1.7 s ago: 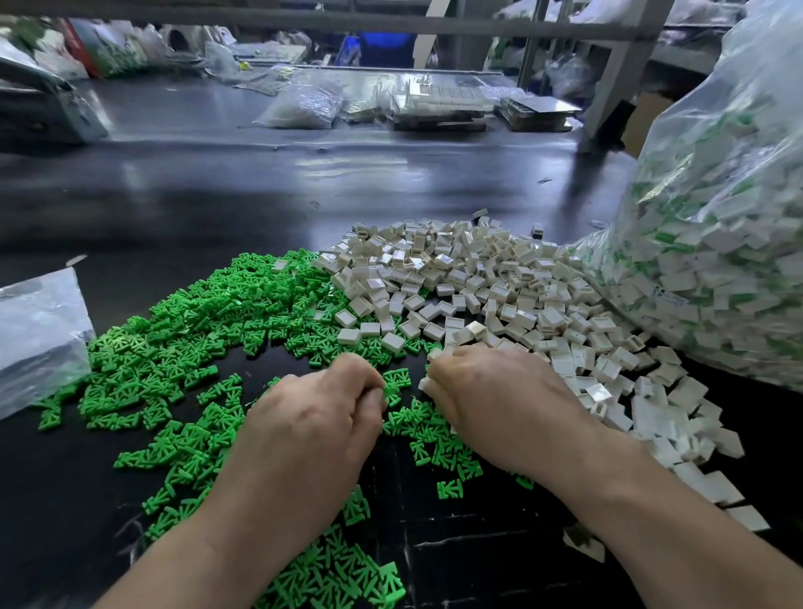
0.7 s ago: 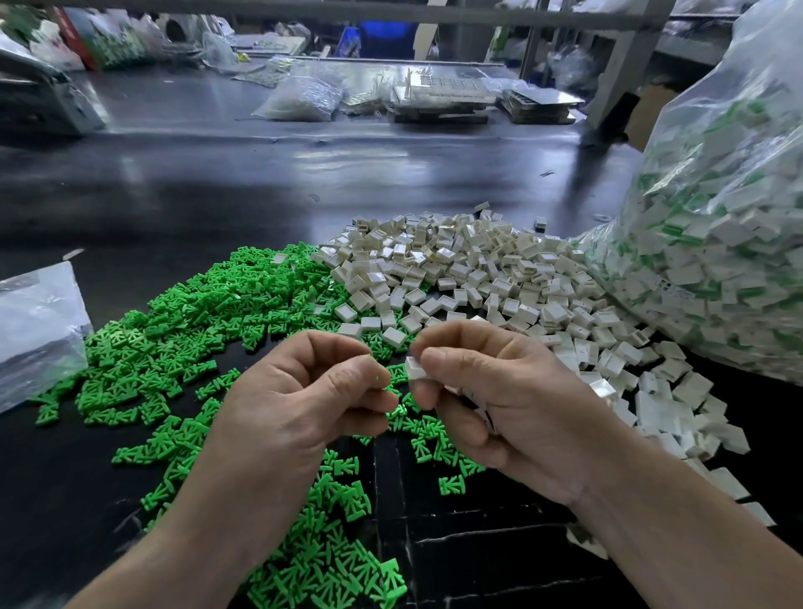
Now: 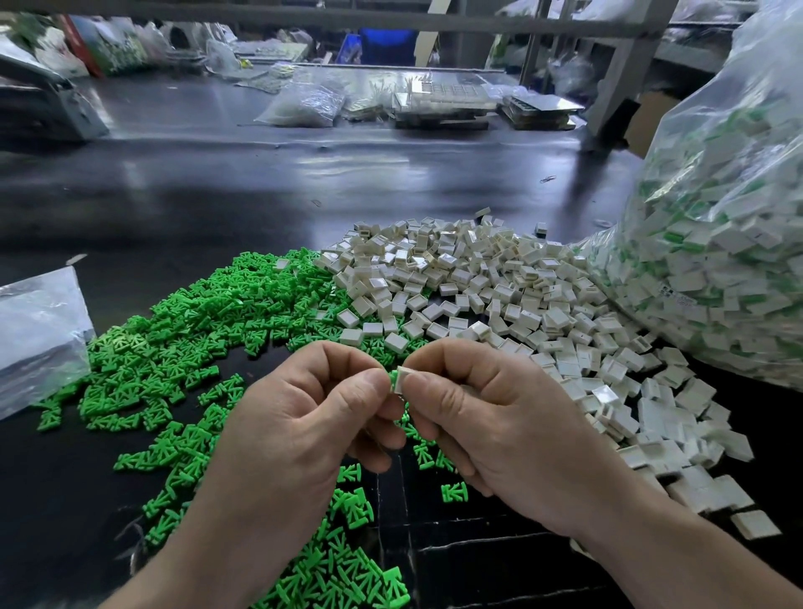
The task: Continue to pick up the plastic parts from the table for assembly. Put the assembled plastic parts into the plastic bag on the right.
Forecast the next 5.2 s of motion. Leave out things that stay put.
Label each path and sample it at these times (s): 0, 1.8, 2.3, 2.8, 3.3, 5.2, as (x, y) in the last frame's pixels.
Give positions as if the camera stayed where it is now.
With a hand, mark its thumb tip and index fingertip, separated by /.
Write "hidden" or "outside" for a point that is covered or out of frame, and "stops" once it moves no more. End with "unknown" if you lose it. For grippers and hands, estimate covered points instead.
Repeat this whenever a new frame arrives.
white plastic housing: (405, 375) (416, 384) (415, 394) (414, 409) (404, 404) hidden
green plastic clip: (393, 379) (407, 383) (405, 393) hidden hidden hidden
assembled white and green plastic parts: hidden (469, 423) (470, 432) (465, 437) (455, 437) hidden
left hand: (380, 388)/(389, 389) (407, 382)/(422, 384) (399, 389)/(400, 376) (399, 404)/(394, 396) (385, 411)/(385, 403) unknown
right hand: (404, 382)/(397, 405) (416, 378)/(425, 405) (414, 387)/(413, 413) (410, 404)/(417, 432) (404, 401)/(407, 430) unknown

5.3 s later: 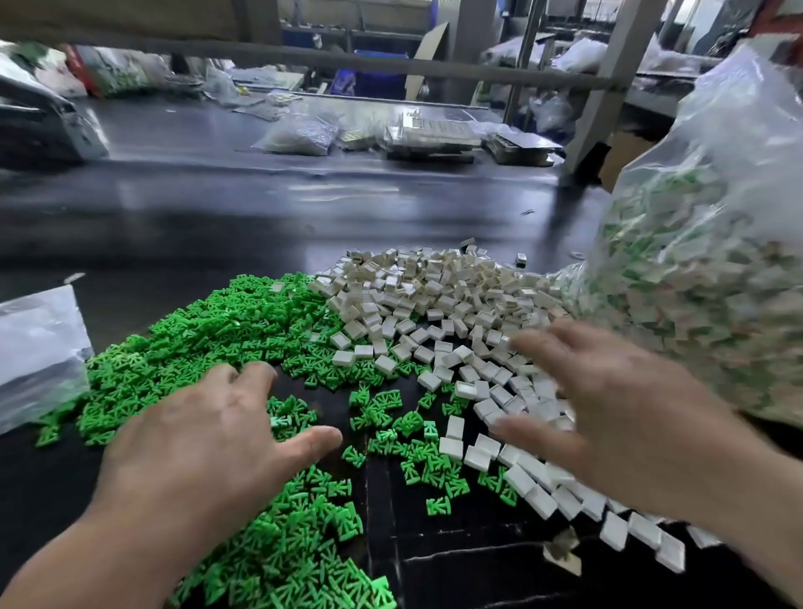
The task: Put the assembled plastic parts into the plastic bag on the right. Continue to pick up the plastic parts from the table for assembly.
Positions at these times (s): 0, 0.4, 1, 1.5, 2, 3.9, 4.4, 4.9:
white plastic housing: hidden hidden hidden hidden (393, 384) (392, 392) (382, 405) (387, 392)

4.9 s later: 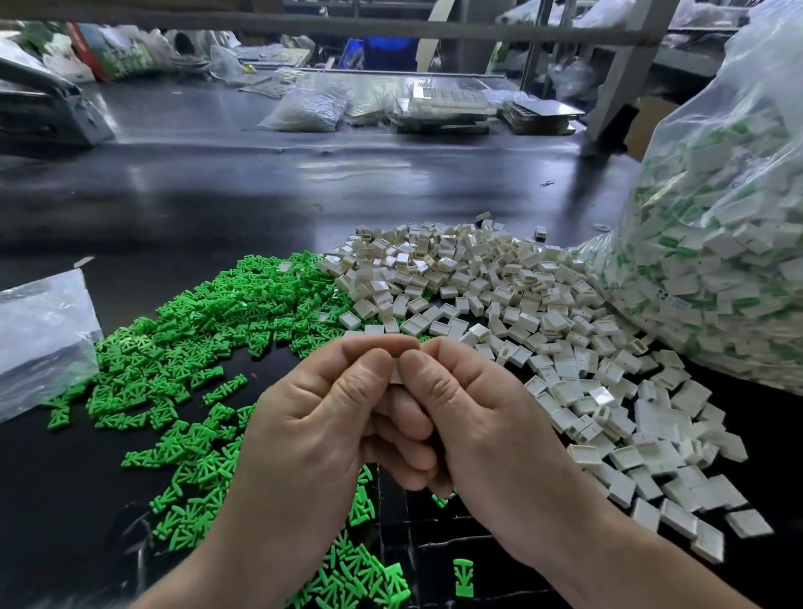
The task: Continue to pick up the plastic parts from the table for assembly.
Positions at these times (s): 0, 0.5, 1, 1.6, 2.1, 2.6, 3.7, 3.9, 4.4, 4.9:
white plastic housing: (395, 372) (515, 357) hidden hidden (472, 417) (477, 402) (451, 429) hidden hidden hidden
white plastic housing: hidden hidden hidden hidden hidden (427, 367) (397, 378) (396, 371) (399, 375) (392, 380)
green plastic clip: hidden hidden hidden hidden (380, 380) (375, 370) (382, 361) (382, 363) (389, 377) (384, 378)
left hand: (392, 366)/(438, 379) (366, 382)/(361, 362) (363, 427)/(361, 420) (366, 396)/(377, 384) (371, 383)/(372, 370) (384, 380)/(371, 357) (367, 374)/(379, 363) (372, 375)/(381, 368) (370, 378)/(385, 382) (390, 376)/(386, 386)
right hand: (402, 351)/(391, 399) (498, 337)/(488, 307) (437, 387)/(431, 371) (437, 376)/(447, 379) (422, 371)/(409, 372) (430, 364)/(417, 352) (396, 384)/(398, 397) (401, 366)/(407, 402) (400, 373)/(403, 401) (397, 372)/(394, 411)

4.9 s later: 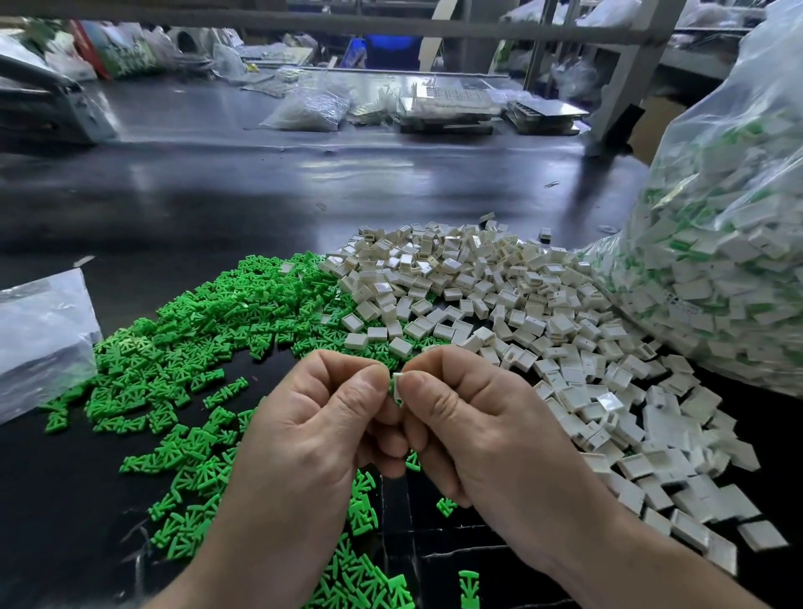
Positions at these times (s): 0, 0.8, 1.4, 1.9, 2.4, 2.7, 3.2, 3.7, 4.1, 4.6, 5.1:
white plastic housing: hidden hidden hidden (447, 460) (463, 453) (459, 454) (473, 437) (485, 422) (494, 411) (487, 426) (481, 428)
white plastic housing: (398, 387) (385, 376) hidden hidden (419, 398) (416, 402) hidden hidden hidden hidden hidden
white plastic housing: hidden hidden hidden hidden hidden hidden hidden hidden (444, 365) (425, 365) (433, 366)
left hand: (397, 383)/(392, 392) (394, 374)/(394, 402) (324, 349)/(427, 429) (413, 392)/(418, 361) (407, 410)/(415, 391) (402, 407)/(403, 396) (392, 411)/(343, 382) (383, 407)/(368, 399) (385, 389)/(388, 368) (392, 384)/(387, 369) (388, 388)/(393, 372)
right hand: (403, 378)/(400, 419) (390, 371)/(381, 412) (324, 462)/(326, 516) (389, 386)/(404, 428) (416, 389)/(424, 419) (413, 393)/(423, 432) (450, 332)/(449, 316) (450, 332)/(454, 353) (433, 361)/(426, 353) (429, 375)/(425, 381) (423, 384)/(420, 377)

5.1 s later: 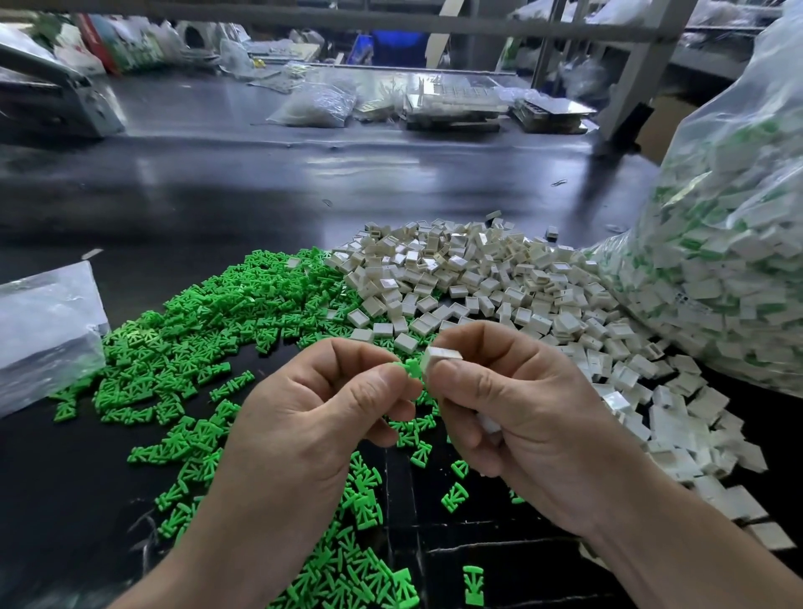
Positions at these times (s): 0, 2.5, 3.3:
left hand: (396, 382)/(400, 366) (378, 354)/(425, 422) (437, 418)/(456, 412)
right hand: (431, 379)/(427, 372) (327, 478)/(337, 517) unknown

